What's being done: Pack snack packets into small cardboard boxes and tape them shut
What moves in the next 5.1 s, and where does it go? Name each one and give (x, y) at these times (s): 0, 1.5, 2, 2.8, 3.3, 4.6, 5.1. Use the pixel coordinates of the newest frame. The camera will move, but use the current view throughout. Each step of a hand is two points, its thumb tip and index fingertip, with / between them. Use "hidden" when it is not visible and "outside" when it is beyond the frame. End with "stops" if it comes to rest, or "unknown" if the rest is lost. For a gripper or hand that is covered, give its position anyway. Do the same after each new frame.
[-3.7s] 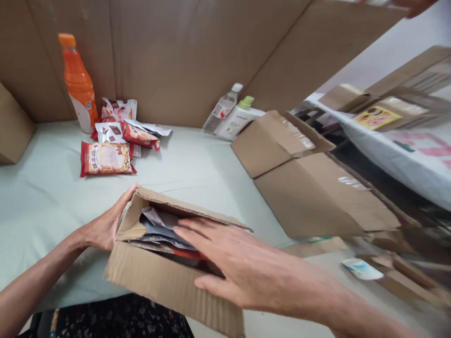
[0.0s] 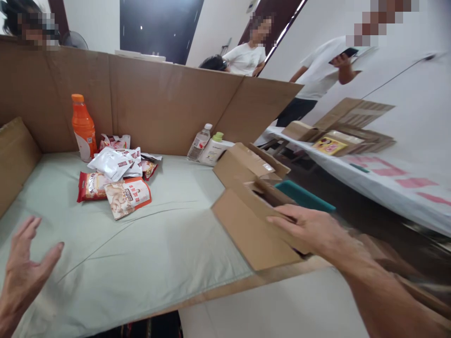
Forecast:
long cardboard box with torn flaps: (262, 223) (142, 282) (142, 283) (138, 273) (141, 267) hidden hidden
small cardboard box with clear tape: (247, 165) (247, 165) (247, 165) (247, 165) (247, 165) (243, 163) (235, 171)
purple tissue pack: hidden (185, 171) (126, 175) stops
purple tissue pack: hidden (109, 278) (109, 278) (112, 266) (122, 156) (122, 147) (122, 147)
left hand: (63, 237)/(40, 216) (89, 332)/(67, 247) (89, 327)/(68, 248) (90, 325)/(65, 245) (88, 329)/(64, 256) unknown
right hand: (259, 207)/(260, 208) (183, 163)/(175, 159) (143, 170)/(146, 173) (131, 278)/(100, 252) (129, 161)/(121, 153) (253, 164)/(266, 156) (247, 171)/(244, 171)

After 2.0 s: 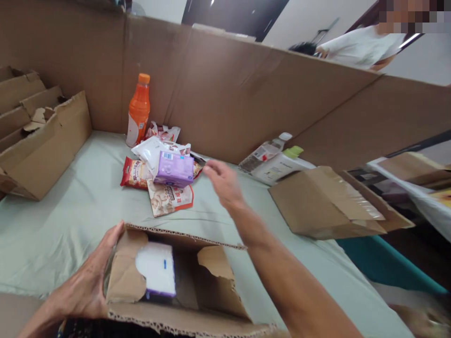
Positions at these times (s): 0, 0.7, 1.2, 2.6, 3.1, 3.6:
long cardboard box with torn flaps: (176, 282) (170, 266) (172, 264) hidden hidden (95, 125)
small cardboard box with clear tape: (331, 203) (331, 203) (331, 203) (334, 190) (328, 202) (298, 294)
purple tissue pack: (156, 271) (175, 268) (172, 142) (174, 135) stops
right hand: (203, 165)/(202, 168) (193, 289)/(159, 246) (180, 150)/(172, 139) (350, 192)/(378, 186) (348, 201)/(342, 199) outside

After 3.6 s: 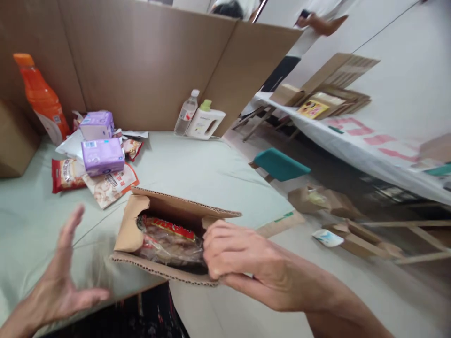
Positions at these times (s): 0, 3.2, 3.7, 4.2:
small cardboard box with clear tape: (173, 239) (39, 266) (32, 274) (15, 314)
large clear snack bag with red edges: (171, 243) (171, 243) (167, 175) (62, 226)
right hand: (214, 271)/(218, 291) (161, 190)/(164, 173) (177, 172)/(174, 171) (97, 233)/(88, 237)

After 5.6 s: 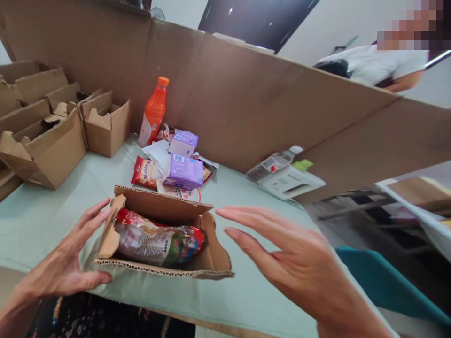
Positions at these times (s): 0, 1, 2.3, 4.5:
small cardboard box with clear tape: (163, 237) (164, 232) (195, 281) (344, 220)
left hand: (114, 268)/(114, 209) (117, 233)/(126, 211) (123, 260)/(141, 248) (37, 150)/(30, 144)
right hand: (227, 225)/(211, 216) (187, 256)/(178, 224) (208, 312)/(176, 267) unknown

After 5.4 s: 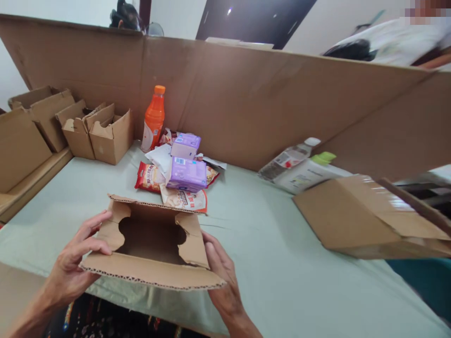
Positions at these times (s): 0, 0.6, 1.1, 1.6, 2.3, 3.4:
small cardboard box with torn flaps: (154, 246) (155, 241) (167, 251) (173, 237) (171, 232) (164, 249)
purple tissue pack: (187, 175) (187, 175) (187, 175) (187, 175) (187, 172) (272, 200)
left hand: (105, 261)/(108, 259) (109, 247)/(116, 252) (145, 211)/(150, 222) (132, 226)/(129, 223) (135, 235)/(136, 213) (137, 236)/(129, 192)
right hand: (204, 244)/(191, 232) (186, 253)/(205, 269) (221, 263)/(208, 252) (206, 246)/(202, 208) (208, 176)/(207, 167) (263, 212)/(285, 152)

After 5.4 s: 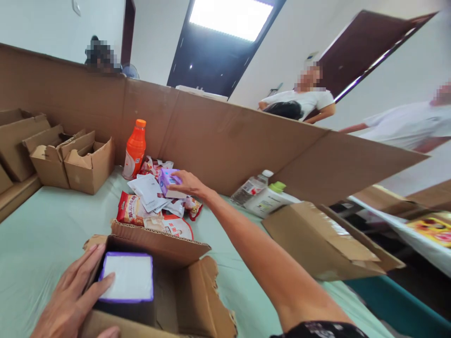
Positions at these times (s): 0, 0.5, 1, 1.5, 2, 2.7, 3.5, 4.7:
small cardboard box with torn flaps: hidden (156, 303) (156, 312) (153, 316) (147, 308) (159, 310) (155, 300) (163, 322)
purple tissue pack: (171, 182) (174, 181) (207, 326) (197, 323) (173, 303) (188, 322) (188, 322) hidden
right hand: (169, 186)/(171, 175) (172, 176)/(176, 176) (225, 289)/(205, 274) (177, 260)/(202, 283) (178, 310)/(165, 263) (237, 302)/(217, 283) (218, 291)/(219, 254) outside/(196, 337)

